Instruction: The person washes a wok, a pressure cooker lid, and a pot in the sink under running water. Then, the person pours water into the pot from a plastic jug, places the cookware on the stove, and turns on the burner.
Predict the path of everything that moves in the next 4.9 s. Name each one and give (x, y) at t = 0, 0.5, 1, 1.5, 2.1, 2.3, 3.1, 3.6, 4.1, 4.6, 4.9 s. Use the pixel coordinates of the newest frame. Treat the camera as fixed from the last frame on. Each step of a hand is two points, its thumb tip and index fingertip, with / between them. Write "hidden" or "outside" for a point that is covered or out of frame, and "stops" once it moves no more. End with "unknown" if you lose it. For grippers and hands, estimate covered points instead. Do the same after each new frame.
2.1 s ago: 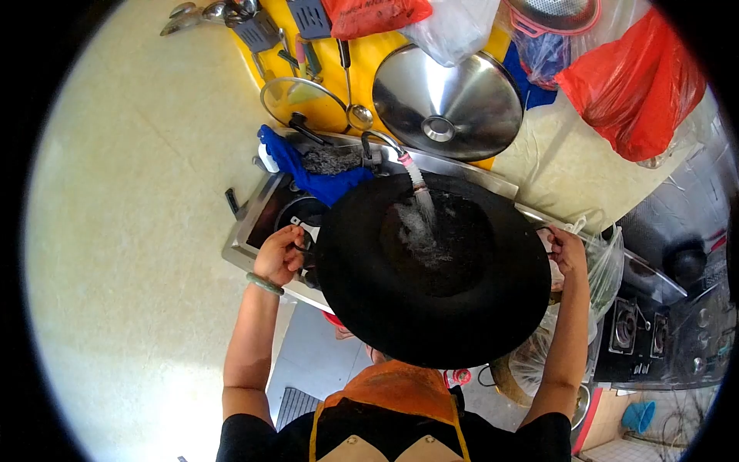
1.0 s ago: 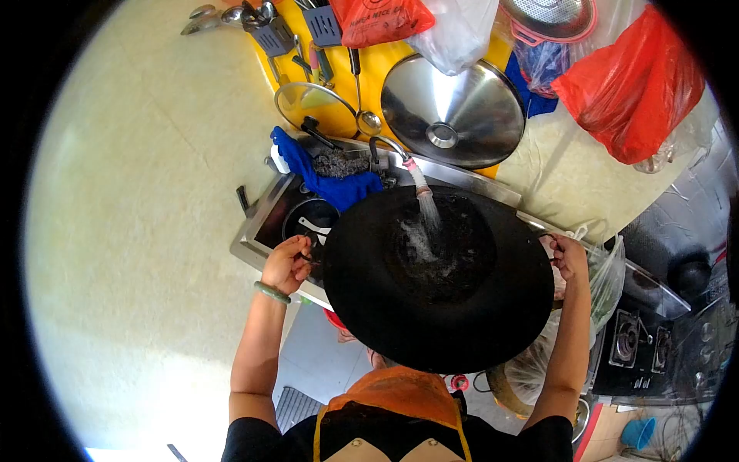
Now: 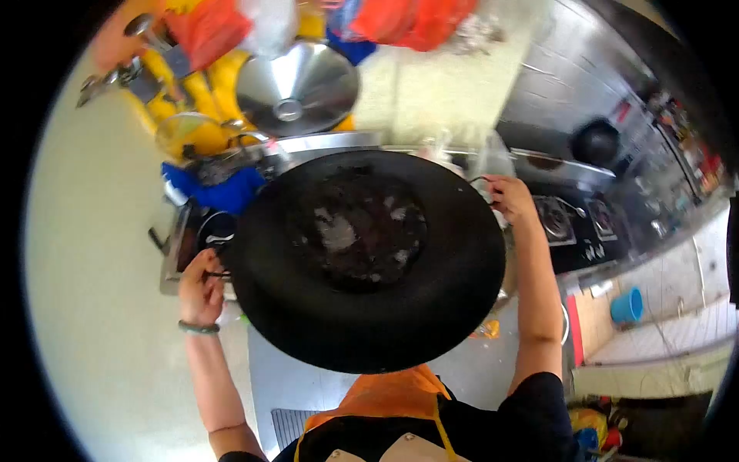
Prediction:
large black wok: (367, 260) (520, 253) (582, 227) (575, 213) (573, 211) (573, 212) (567, 209) stops
left hand: (205, 253)/(211, 252) (392, 210)/(399, 215) (527, 198)/(528, 203) (536, 198)/(538, 203) (548, 215)/(548, 217) (541, 208)/(541, 210) (549, 282)/(546, 275) (506, 418)/(502, 419) (509, 425)/(505, 426) (505, 429)/(500, 429) (510, 421)/(506, 422)
right hand: (493, 183)/(484, 177) (603, 211)/(597, 201) (630, 215)/(625, 208) (611, 198)/(606, 192) (600, 186)/(596, 183) (604, 190)/(599, 187) (586, 244)/(586, 235) (587, 251)/(584, 246) stops

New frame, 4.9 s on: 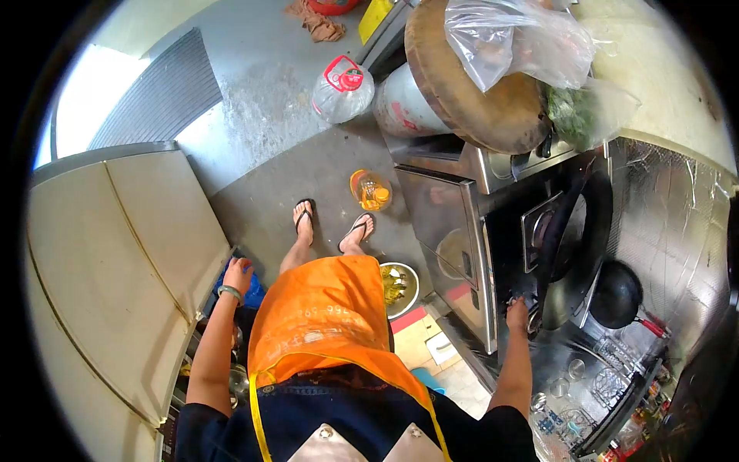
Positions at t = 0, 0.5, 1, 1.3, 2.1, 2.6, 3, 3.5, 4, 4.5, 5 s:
left hand: (250, 269)/(248, 263) (252, 273)/(251, 269) (249, 271)/(247, 268) (249, 271)/(247, 267) (264, 270)/(263, 267) (260, 271)/(259, 269) stops
right hand: (515, 303)/(517, 299) (513, 302)/(518, 300) (511, 301)/(517, 301) (527, 295)/(514, 303) (509, 301)/(516, 297) (514, 304)/(516, 304) (524, 299)/(517, 308) (518, 302)/(516, 305) (517, 301)/(516, 305) (517, 302)/(516, 305) (512, 311)/(497, 325)

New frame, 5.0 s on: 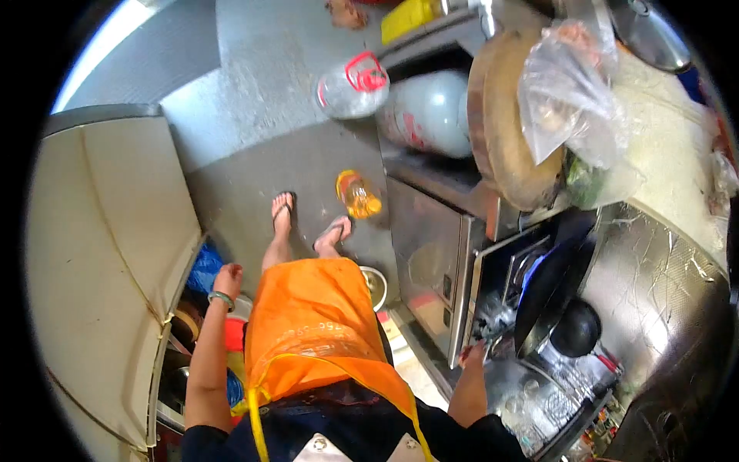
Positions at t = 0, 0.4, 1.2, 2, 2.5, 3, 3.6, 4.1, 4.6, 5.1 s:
yellow dish sponge: hidden hidden hidden hidden hidden outside outside outside (559, 0) outside
left hand: (239, 271)/(239, 268) (225, 230)/(223, 227) unknown
right hand: (485, 337)/(470, 348) (405, 273)/(404, 282) unknown

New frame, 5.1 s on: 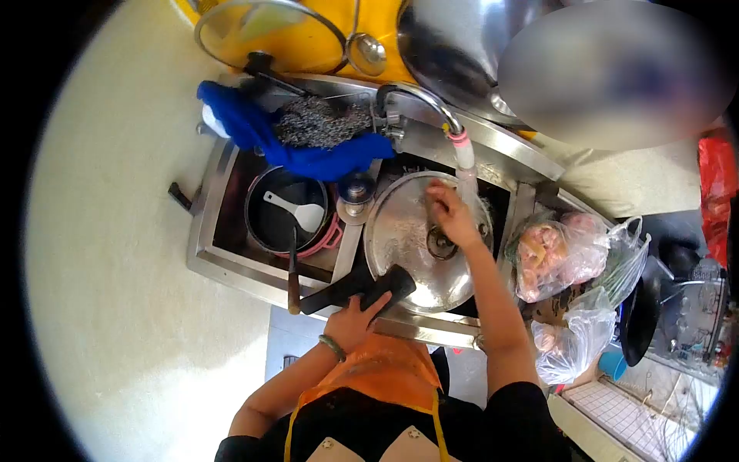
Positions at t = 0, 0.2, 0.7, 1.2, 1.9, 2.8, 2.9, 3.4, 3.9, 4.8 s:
yellow dish sponge: (434, 194) (422, 173) (371, 197) (409, 184) (379, 226) (394, 251) (424, 263) (450, 292) (486, 234) (426, 218)
left hand: (374, 323)/(388, 294) (372, 322)/(387, 293) (368, 318)/(385, 289) (368, 319)/(384, 289) (371, 320)/(362, 284) (374, 320)/(359, 300) (373, 315)/(359, 296) stops
right hand: (437, 204)/(432, 191) (421, 185)/(418, 179) (376, 210)/(378, 202) (414, 178)/(415, 170) (375, 245)/(375, 235) (388, 257)/(394, 251) (419, 262)/(425, 258) (438, 300)/(444, 294) (481, 240)/(487, 232) (416, 236)/(425, 218)

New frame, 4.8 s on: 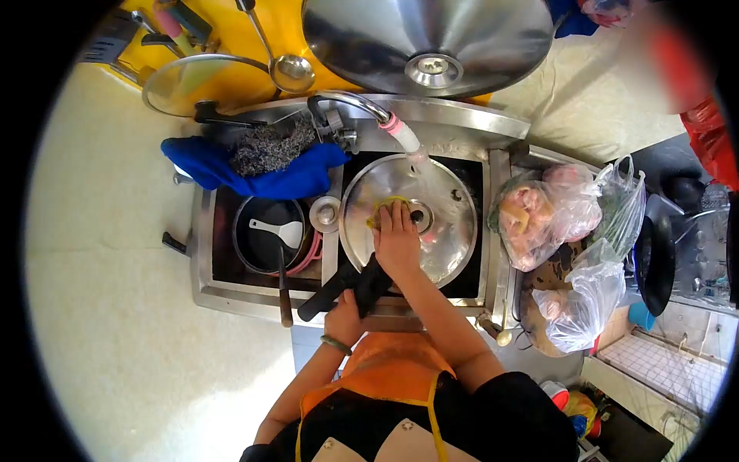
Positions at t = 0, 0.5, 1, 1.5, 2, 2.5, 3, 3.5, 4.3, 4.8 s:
steel pressure cooker lid with black handle: (408, 222) (412, 224) (417, 231) (409, 238) (409, 245) (412, 251) (415, 255) (417, 242) (422, 263) (407, 235)
yellow dish sponge: (387, 210) (475, 229) (461, 239) (479, 246) (499, 276) stops
left hand: (368, 315)/(350, 295) (376, 322)/(368, 301) (384, 338)/(375, 322) (374, 345)/(371, 338) (347, 320)/(335, 300) (345, 320)/(334, 302) (342, 317)/(330, 298) (353, 303)/(347, 282) (401, 263)/(419, 251) (387, 224)/(405, 215)
right hand: (383, 230)/(387, 211) (479, 235)/(485, 229) (461, 250)/(467, 240) (480, 265)/(491, 255) (383, 338)/(373, 345) (371, 349)/(376, 348) (412, 361)/(408, 355) (426, 367)/(421, 358) (468, 395)/(478, 377) (439, 353)/(445, 341)

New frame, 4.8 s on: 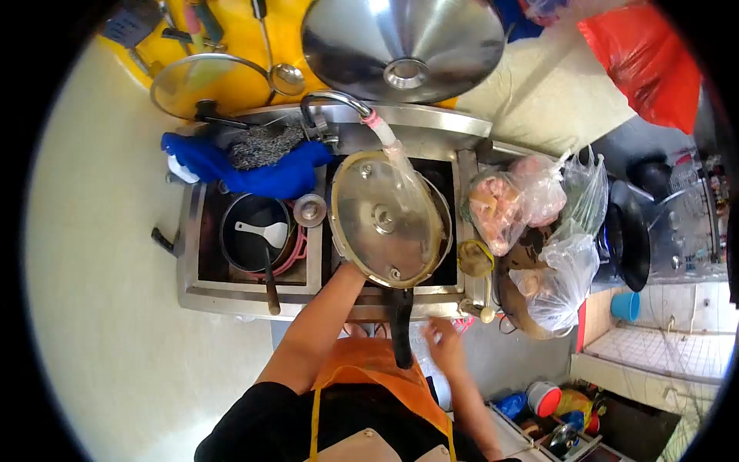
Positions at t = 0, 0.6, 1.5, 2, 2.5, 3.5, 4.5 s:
yellow dish sponge: (475, 258) (451, 230) (387, 195) (365, 195) (344, 243) (389, 221) (405, 214)
left hand: (369, 209)/(385, 202) (358, 209)/(373, 202) (351, 212)/(363, 204) stops
right hand: (426, 330)/(431, 319) (462, 235)/(463, 230) (388, 193)/(393, 189) (367, 194)/(370, 196) (349, 248)/(343, 239) (392, 221)/(399, 213) (405, 209)/(411, 198)

